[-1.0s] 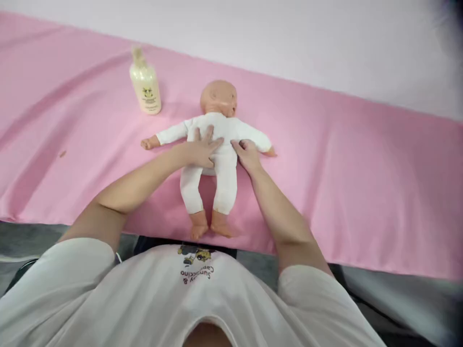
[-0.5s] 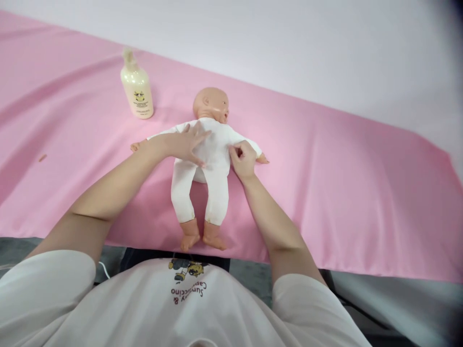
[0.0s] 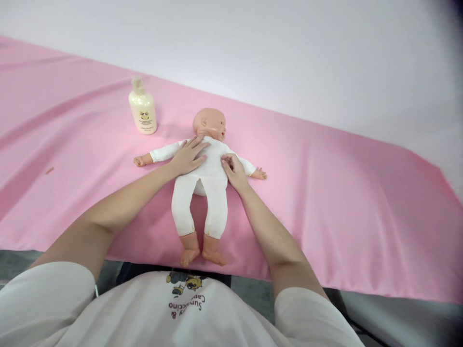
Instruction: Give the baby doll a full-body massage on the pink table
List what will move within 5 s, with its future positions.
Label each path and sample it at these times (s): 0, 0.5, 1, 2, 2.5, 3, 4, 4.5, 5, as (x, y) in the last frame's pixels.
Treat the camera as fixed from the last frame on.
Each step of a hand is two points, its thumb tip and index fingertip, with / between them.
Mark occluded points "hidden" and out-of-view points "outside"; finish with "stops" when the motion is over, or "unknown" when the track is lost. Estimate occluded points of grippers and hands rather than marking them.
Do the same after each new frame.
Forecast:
left hand: (205, 156)/(209, 145) (204, 157)/(208, 145) (203, 156)/(206, 145) (203, 156)/(207, 145) (173, 102)/(178, 101) (125, 81)/(135, 76) (207, 123)/(204, 108) (212, 126)/(210, 112) (210, 125)/(212, 119)
right hand: (222, 161)/(222, 160) (222, 162)/(221, 160) (222, 161)/(221, 159) (223, 162)/(222, 160) (225, 160)/(224, 151) (226, 159)/(224, 151) (212, 125)/(214, 113) (215, 125)/(220, 113) (218, 124)/(218, 115)

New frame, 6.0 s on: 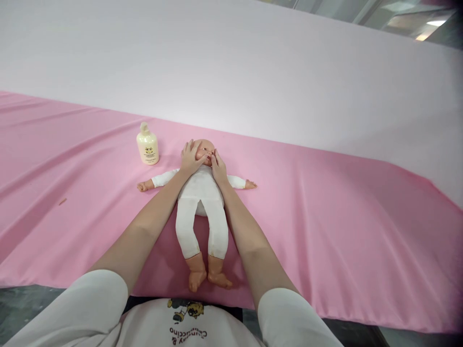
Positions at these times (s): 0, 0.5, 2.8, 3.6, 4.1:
left hand: (207, 156)/(201, 143) (203, 151)/(198, 142) (194, 145)/(194, 144) (193, 145)/(194, 142) (196, 148)/(194, 142)

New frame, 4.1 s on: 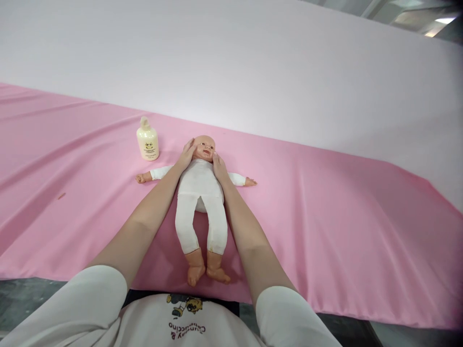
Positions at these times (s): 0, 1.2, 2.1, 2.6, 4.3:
baby doll in white outfit: (200, 189) (201, 189) (200, 189) hidden (188, 193)
left hand: (197, 144)/(194, 138) (201, 152)/(194, 138) (196, 155)/(194, 139) unknown
right hand: (214, 150)/(207, 150) (205, 157)/(210, 150) (206, 156)/(210, 150) unknown

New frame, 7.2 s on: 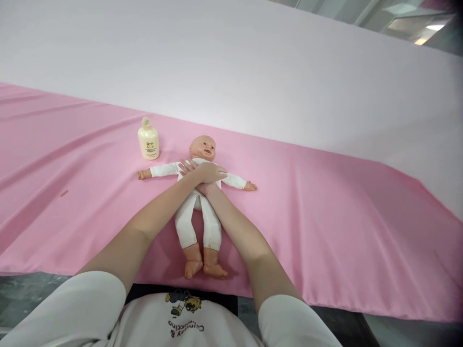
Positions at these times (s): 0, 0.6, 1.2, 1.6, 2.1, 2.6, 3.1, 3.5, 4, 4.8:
baby doll in white outfit: (200, 188) (200, 189) (206, 190) (205, 191) (206, 196) (206, 192) (207, 191) (207, 194) (207, 191) (205, 189)
left hand: (207, 168)/(206, 161) (213, 169)/(218, 171) (205, 177)/(211, 168) (203, 172)/(208, 164) (206, 196)/(209, 182) (210, 183)/(207, 167) (198, 175)/(194, 164) (211, 194)/(211, 179) (204, 173)/(204, 160) (209, 179)/(211, 169)

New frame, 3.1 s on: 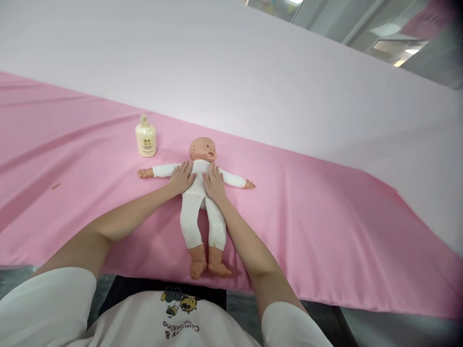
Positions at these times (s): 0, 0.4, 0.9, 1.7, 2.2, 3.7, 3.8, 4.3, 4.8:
baby doll in white outfit: (202, 190) (201, 192) (202, 190) (200, 188) (200, 187) (199, 187) (200, 187) (199, 185) (197, 180)
left hand: (193, 174)/(190, 162) (206, 192)/(206, 178) (200, 172)/(200, 160) (204, 178)/(207, 168) (193, 167)/(195, 158) (188, 165)/(194, 165) (189, 166)/(191, 169) (183, 165)/(181, 172) (183, 165)/(179, 169)
right hand: (204, 172)/(210, 163) (205, 177)/(208, 169) (212, 170)/(213, 163) (190, 188)/(196, 171) (200, 175)/(202, 163) (203, 178)/(198, 179) (215, 176)/(212, 178) (218, 177)/(220, 180) (221, 173)/(246, 170)

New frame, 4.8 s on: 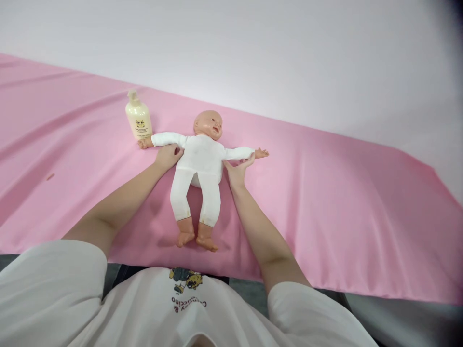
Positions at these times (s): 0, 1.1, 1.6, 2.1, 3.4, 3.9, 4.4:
baby doll in white outfit: (199, 166) (199, 166) (196, 171) (198, 173) stops
left hand: (182, 150)/(178, 155) (170, 130)/(167, 132) (173, 132)/(165, 124) (179, 137)/(174, 124) (187, 149)/(194, 137) (183, 146)/(180, 133) (182, 143)/(177, 125)
right hand: (224, 157)/(254, 152) (239, 152)/(247, 148) (233, 154)/(263, 145) (234, 155)/(262, 143) (225, 161)/(226, 144) (234, 159)/(250, 146) (234, 158)/(239, 143)

